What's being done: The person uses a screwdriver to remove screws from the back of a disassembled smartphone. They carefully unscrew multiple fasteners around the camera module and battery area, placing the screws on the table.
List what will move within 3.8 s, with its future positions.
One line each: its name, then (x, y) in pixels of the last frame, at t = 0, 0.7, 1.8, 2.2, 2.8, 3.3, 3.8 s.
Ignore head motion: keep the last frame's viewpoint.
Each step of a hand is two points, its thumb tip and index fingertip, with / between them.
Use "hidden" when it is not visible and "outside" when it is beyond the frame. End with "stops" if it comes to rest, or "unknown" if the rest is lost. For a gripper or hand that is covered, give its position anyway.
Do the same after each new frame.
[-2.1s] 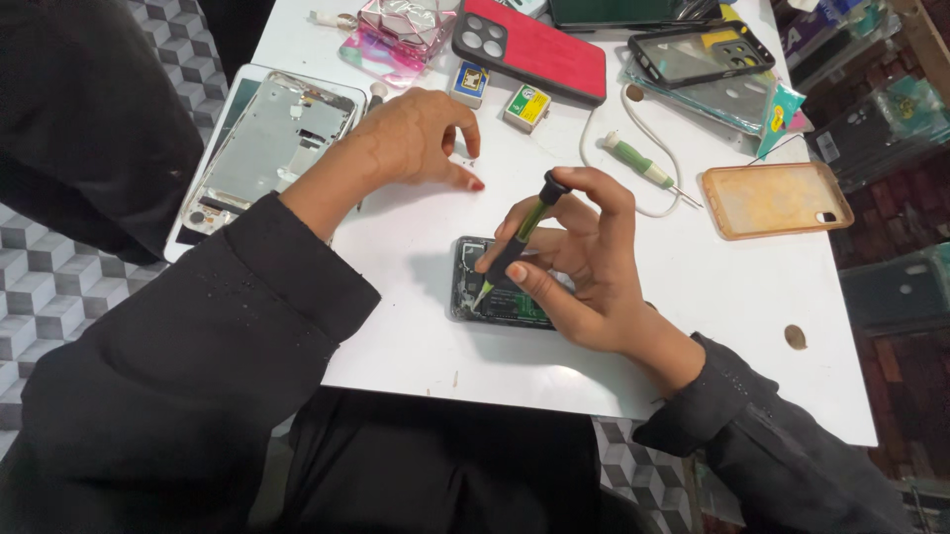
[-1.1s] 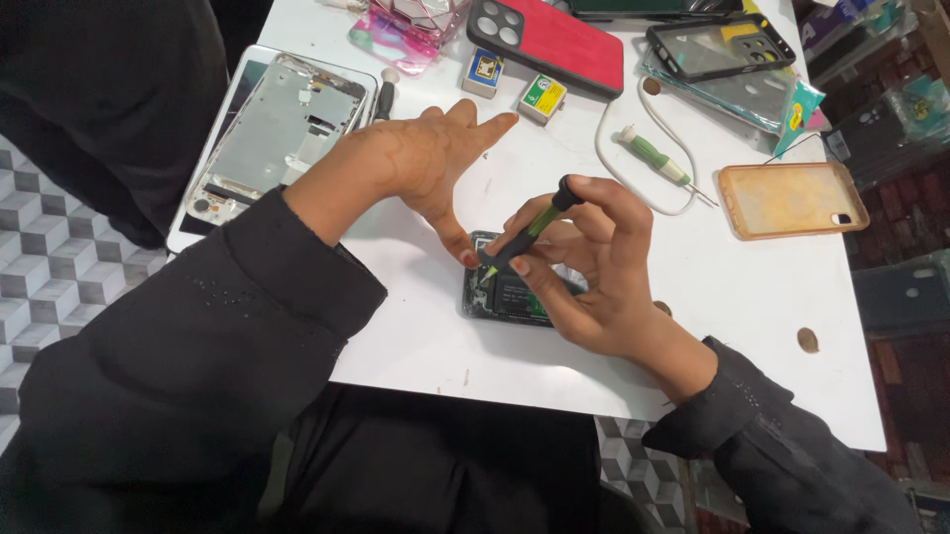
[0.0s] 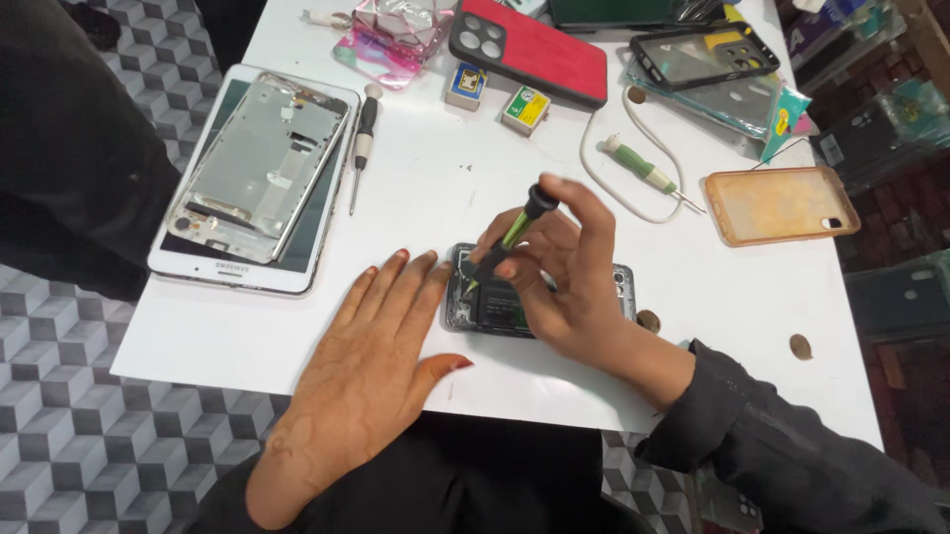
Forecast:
black and green screwdriver: (508, 239) (509, 249) (534, 256) (541, 234) (533, 251) stops
black smartphone with exposed battery: (539, 294) (540, 311) (579, 297) (577, 297) (570, 301) stops
left hand: (465, 359)/(441, 265) (480, 368)/(448, 287) (487, 327)/(482, 261) (507, 324)/(476, 256) (548, 366)/(453, 241) (542, 355)/(458, 252) (524, 344)/(456, 254)
right hand: (507, 261)/(547, 183) (504, 276)/(539, 196) (533, 273)/(558, 224) (544, 249)/(572, 196) (533, 267)/(566, 212) (522, 272)/(574, 216) (526, 275)/(558, 223)

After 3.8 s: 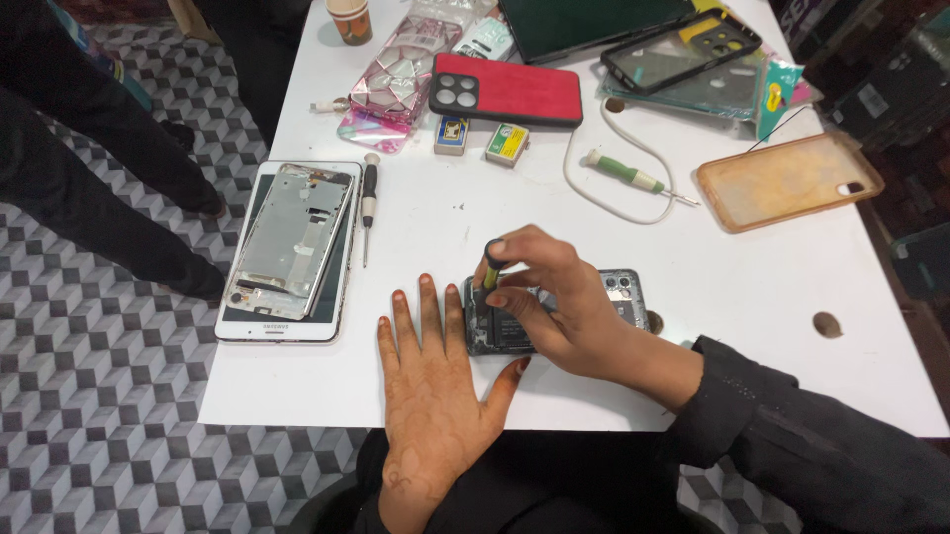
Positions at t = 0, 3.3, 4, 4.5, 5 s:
black and green screwdriver: (490, 277) (470, 252) (469, 295) (471, 322) (471, 320)
left hand: (521, 360)/(444, 288) (478, 271)/(492, 236) (459, 285)/(476, 205) (444, 336)/(463, 283) (459, 303)/(477, 284)
right hand: (495, 298)/(498, 249) (598, 89)/(588, 80) (476, 320)/(476, 251) (465, 353)/(462, 320) (468, 355)/(465, 303)

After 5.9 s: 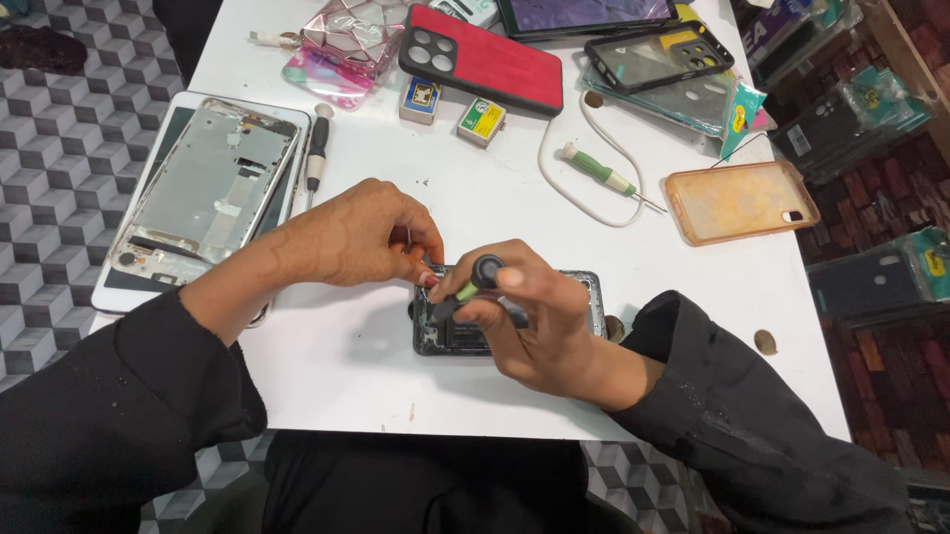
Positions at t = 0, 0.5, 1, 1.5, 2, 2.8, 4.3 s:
black and green screwdriver: (462, 294) (453, 300) (446, 307) (447, 305) (455, 286) (447, 283) (424, 311)
black smartphone with exposed battery: (509, 313) (506, 314) (506, 312) (503, 311) (495, 311) (483, 311) (470, 316)
left hand: (426, 284)/(428, 266) (425, 285)/(426, 266) (427, 286)/(425, 266) (416, 306)/(424, 269) (412, 317)/(422, 269) (407, 313)/(418, 267) (424, 196)/(464, 170)
right hand: (457, 313)/(493, 274) (446, 314)/(474, 268) (433, 327)/(445, 290) (438, 328)/(459, 284) (463, 295)/(478, 253) (453, 296)/(473, 244) (418, 333)/(431, 294)

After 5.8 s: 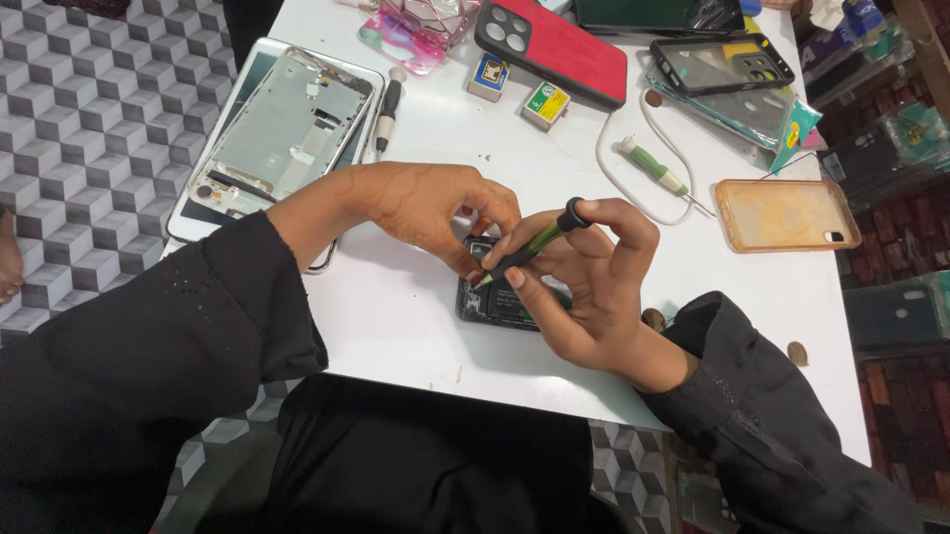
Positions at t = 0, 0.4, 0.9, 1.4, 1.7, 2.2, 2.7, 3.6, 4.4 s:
right hand: (519, 267)/(575, 211) (524, 266)/(584, 207) (519, 270)/(575, 214) (520, 271)/(576, 215) (513, 271)/(568, 215) (518, 273)/(562, 225) (512, 277)/(550, 220) (509, 278)/(553, 213) (509, 277)/(565, 226)

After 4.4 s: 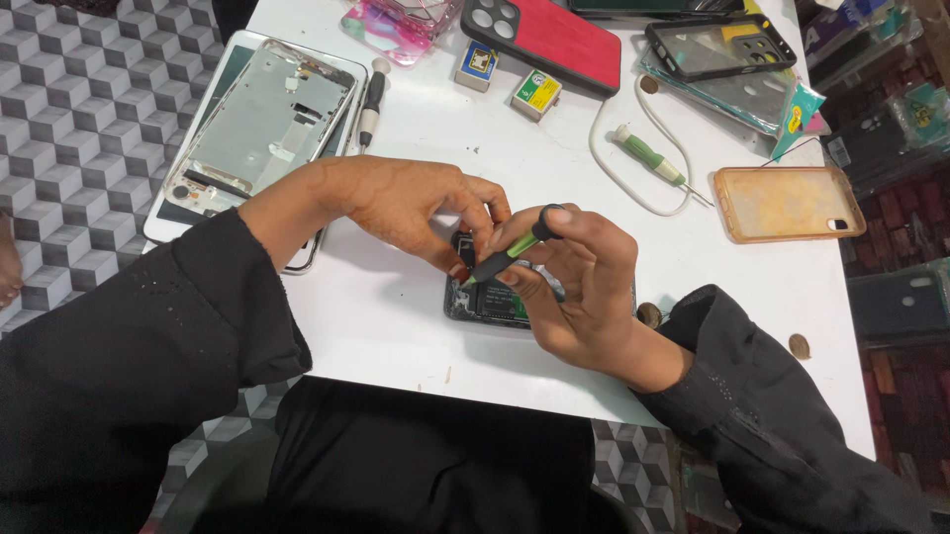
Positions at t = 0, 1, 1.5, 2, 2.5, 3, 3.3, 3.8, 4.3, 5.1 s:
black and green screwdriver: (511, 254) (581, 220) (570, 235) (651, 140) (596, 176) (583, 221) (594, 219) (723, 140) (564, 212) (562, 207)
black smartphone with exposed battery: (539, 285) (541, 287) (556, 290) (589, 184) (563, 153) (561, 161) (562, 152) (585, 157) (524, 287) (516, 297)
left hand: (453, 287)/(469, 280) (464, 160)/(477, 160) (458, 136)/(459, 135) (454, 143)/(460, 139) (455, 143)/(461, 139) (454, 149)/(462, 143) (451, 148)/(461, 143) (511, 170)/(491, 81) (495, 226)/(465, 216) (484, 235)/(470, 209)
right hand: (500, 271)/(553, 218) (573, 310)/(563, 182) (564, 321)/(563, 264) (595, 192)/(616, 169) (573, 173)/(584, 154) (573, 201)/(568, 178) (576, 184)/(575, 169) (609, 161)/(631, 146) (526, 247)/(547, 249) (533, 221)/(547, 228)

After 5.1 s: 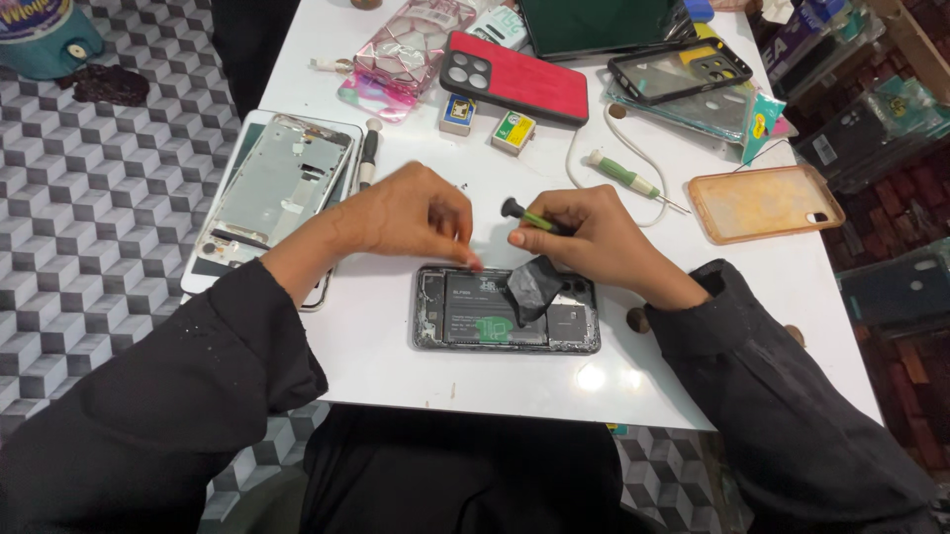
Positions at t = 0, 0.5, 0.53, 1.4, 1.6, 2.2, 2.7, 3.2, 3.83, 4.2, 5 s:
black and green screwdriver: (540, 223) (545, 239) (546, 242) (586, 247) (566, 250) (524, 255) (603, 184) (564, 235) (593, 186) (635, 144) (574, 239)
left hand: (473, 256)/(458, 234) (439, 186)/(455, 174) (440, 187)/(455, 174) (449, 189)/(443, 190) (442, 189)/(440, 188) (445, 182)/(453, 175) (502, 189)/(492, 184) (519, 233)/(519, 225) (547, 179)/(558, 184) (484, 35)/(477, 40) (469, 359)/(495, 272)
right hand: (515, 238)/(530, 243) (525, 276)/(520, 266) (526, 285)/(518, 269) (606, 316)/(545, 269) (591, 329)/(531, 260) (516, 312)/(502, 265) (539, 218)/(556, 192) (530, 235)/(528, 218) (596, 164)/(586, 153) (604, 154)/(609, 147) (563, 268)/(559, 259)

